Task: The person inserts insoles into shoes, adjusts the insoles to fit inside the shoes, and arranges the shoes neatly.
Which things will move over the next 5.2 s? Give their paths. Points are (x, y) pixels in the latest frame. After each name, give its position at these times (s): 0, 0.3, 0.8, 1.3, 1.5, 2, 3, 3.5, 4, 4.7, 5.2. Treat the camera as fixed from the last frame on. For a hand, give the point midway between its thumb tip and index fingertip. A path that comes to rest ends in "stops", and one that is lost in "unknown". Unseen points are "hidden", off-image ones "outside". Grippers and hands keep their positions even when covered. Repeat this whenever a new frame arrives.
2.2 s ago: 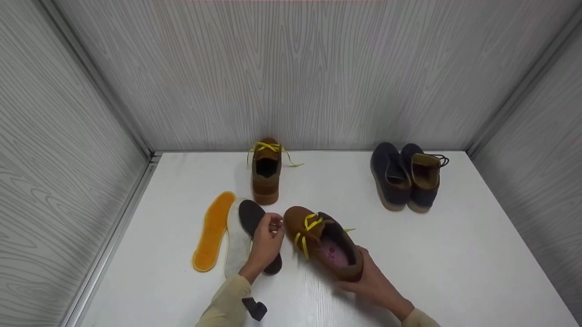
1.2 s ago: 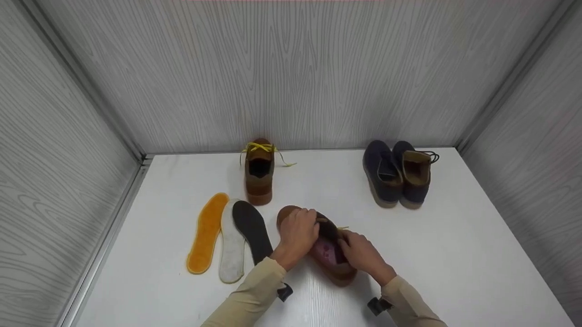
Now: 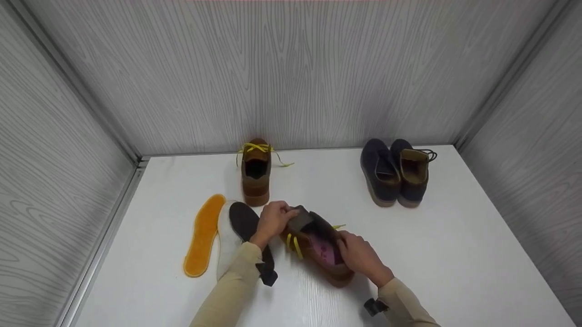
black insole: (248, 229) (248, 229) (248, 229) (248, 229) (248, 229) (248, 229) (248, 229) (248, 229) (253, 239) (251, 242) (253, 246)
left hand: (292, 209) (292, 207) (295, 211) (294, 210) (292, 213) (290, 210) (264, 229) (246, 231) (248, 224) (247, 232) (248, 233)
right hand: (332, 234) (332, 235) (333, 234) (333, 234) (332, 235) (332, 233) (326, 235) (328, 238) (327, 243) stops

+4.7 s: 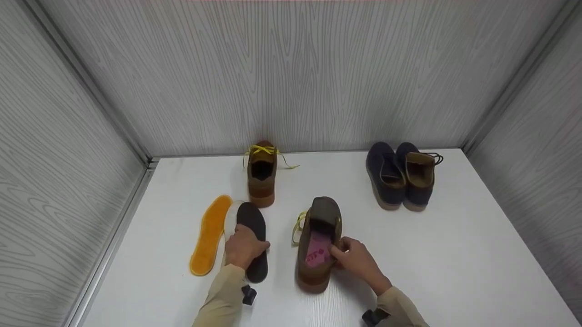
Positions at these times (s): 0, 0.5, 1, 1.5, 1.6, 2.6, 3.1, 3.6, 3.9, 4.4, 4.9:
black insole: (254, 241) (255, 244) (249, 250) (262, 256) (264, 256) (305, 269) (313, 257) (318, 255) stops
left hand: (251, 232) (252, 234) (247, 237) (263, 242) (266, 242) (302, 255) (310, 244) (317, 237) (320, 233) (325, 232) (326, 232)

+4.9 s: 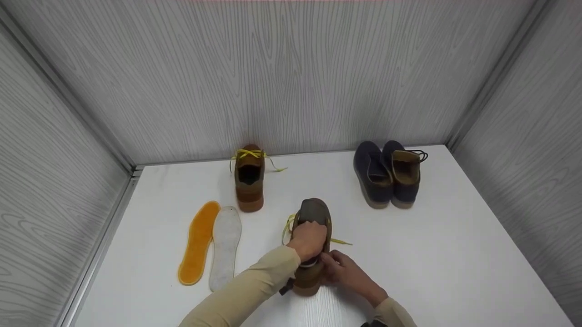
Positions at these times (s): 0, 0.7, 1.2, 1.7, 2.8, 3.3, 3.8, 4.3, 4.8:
left hand: (315, 233) (315, 235) (306, 255) (301, 260) (301, 258) (303, 255) (305, 256) (303, 252) (309, 244)

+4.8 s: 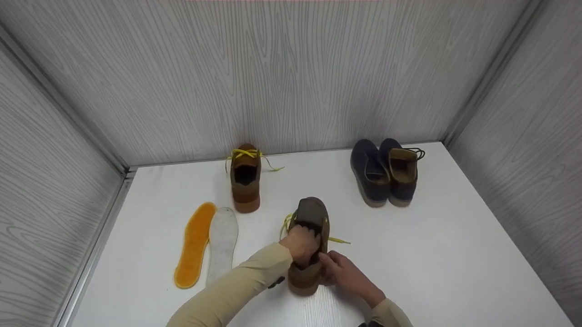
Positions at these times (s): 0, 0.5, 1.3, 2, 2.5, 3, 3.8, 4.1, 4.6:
left hand: (307, 245) (305, 247) (308, 251) (303, 206) (296, 202) (298, 213) (300, 220) stops
right hand: (318, 257) (317, 254) (326, 245) (319, 215) (309, 206) (312, 214) (311, 221) stops

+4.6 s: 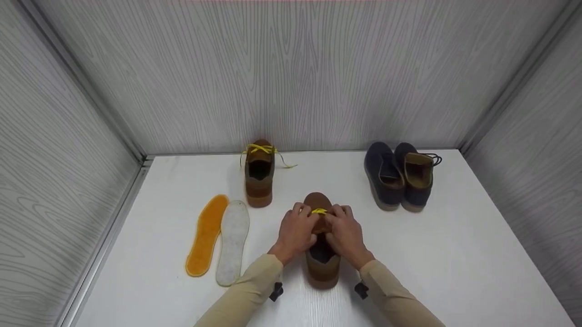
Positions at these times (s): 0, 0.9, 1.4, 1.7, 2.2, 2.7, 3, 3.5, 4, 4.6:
left hand: (312, 220) (304, 220) (311, 220) (308, 221) (306, 222) (304, 224) (303, 223) (304, 224) (311, 256) (312, 249)
right hand: (323, 223) (326, 220) (323, 220) (321, 218) (320, 220) (318, 225) (321, 224) (323, 225) (329, 253) (326, 249)

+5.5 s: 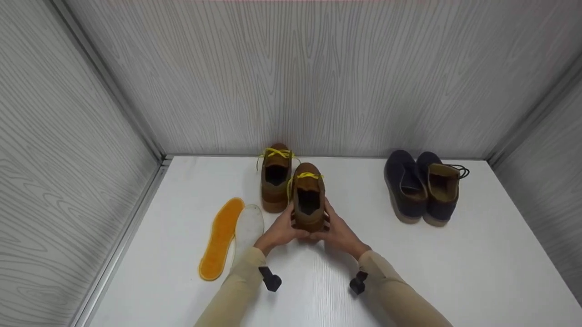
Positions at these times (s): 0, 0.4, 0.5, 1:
brown shoe with yellow laces: (308, 198) (306, 189) (305, 187) (305, 178)
right hand: (311, 209) (311, 202) (310, 199) (308, 189)

